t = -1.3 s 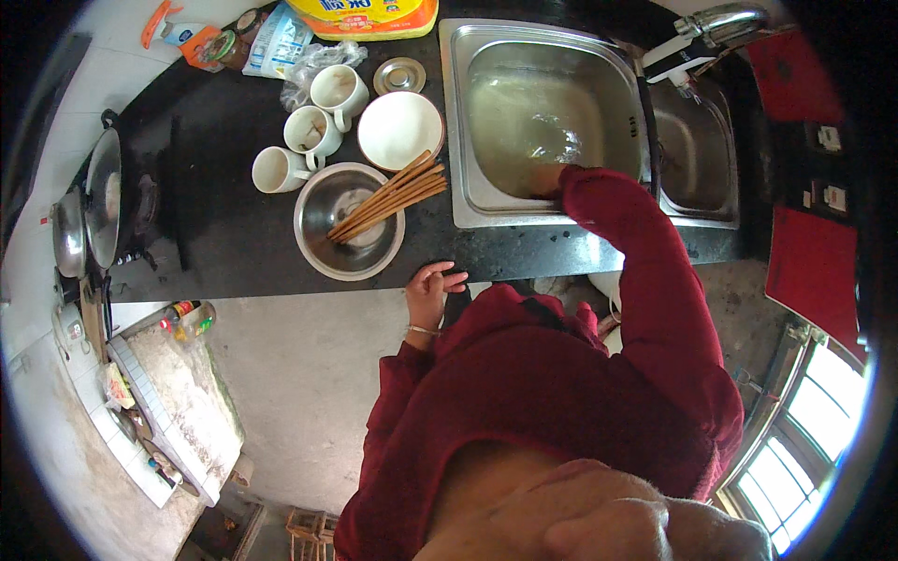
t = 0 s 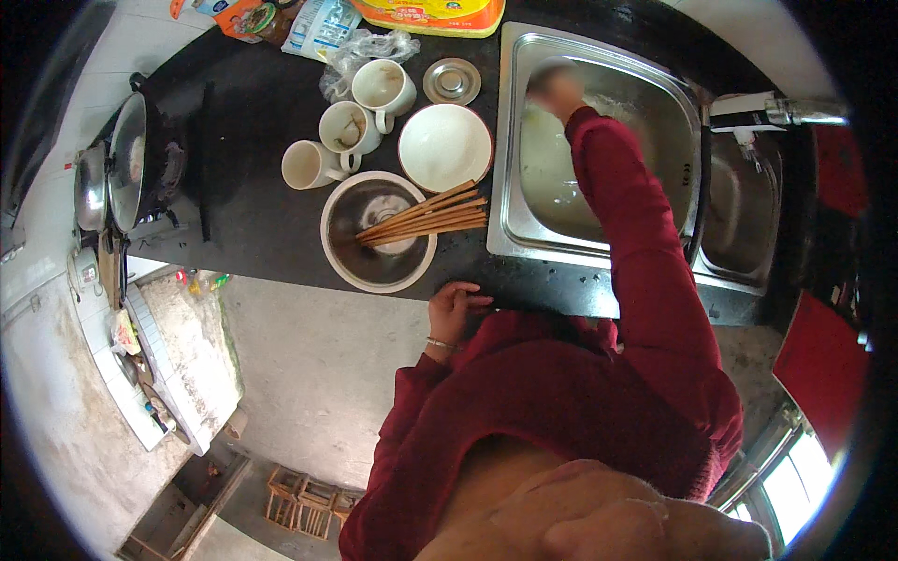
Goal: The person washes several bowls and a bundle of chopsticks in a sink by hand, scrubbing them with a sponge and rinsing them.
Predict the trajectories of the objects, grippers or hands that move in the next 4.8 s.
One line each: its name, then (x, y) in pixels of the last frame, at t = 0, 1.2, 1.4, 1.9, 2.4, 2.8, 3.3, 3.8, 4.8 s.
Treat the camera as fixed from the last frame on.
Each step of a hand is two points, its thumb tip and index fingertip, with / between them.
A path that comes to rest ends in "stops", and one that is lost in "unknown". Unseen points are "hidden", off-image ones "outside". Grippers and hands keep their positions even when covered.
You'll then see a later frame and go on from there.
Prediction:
tan loofah sponge: (549, 79) (619, 178) (637, 162) (480, 217) (481, 229) stops
left hand: (463, 290)/(476, 289) (465, 291)/(477, 284) (454, 303)/(465, 291) (412, 306)/(420, 293) (390, 300)/(396, 297) (382, 296)/(383, 294) (427, 289)/(429, 282) (383, 315)/(383, 314) (365, 345)/(369, 341)
right hand: (530, 93)/(546, 88) (622, 175)/(619, 169) (628, 160)/(627, 156) (486, 238)/(480, 203) (518, 248)/(532, 208) (606, 275)/(617, 255) (609, 321)/(604, 329) (595, 307)/(593, 311) (524, 307)/(528, 297)

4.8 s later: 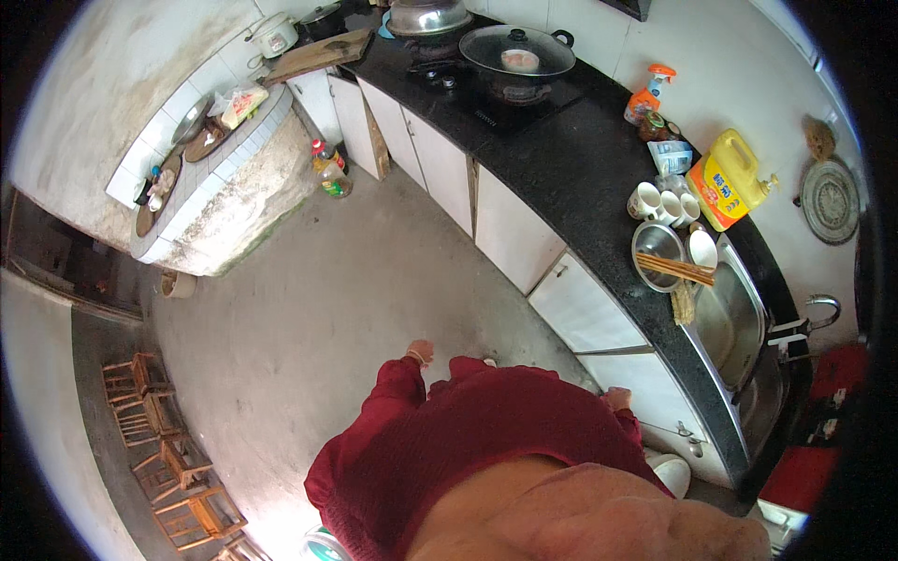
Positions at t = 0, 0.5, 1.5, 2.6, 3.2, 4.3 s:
left hand: (434, 350)/(436, 351) (417, 372)/(414, 367) (437, 358)/(438, 358) (418, 415)/(421, 413) (403, 449)/(404, 445) (389, 496)/(387, 492)
right hand: (598, 407)/(604, 402) (591, 353)/(588, 356) unknown

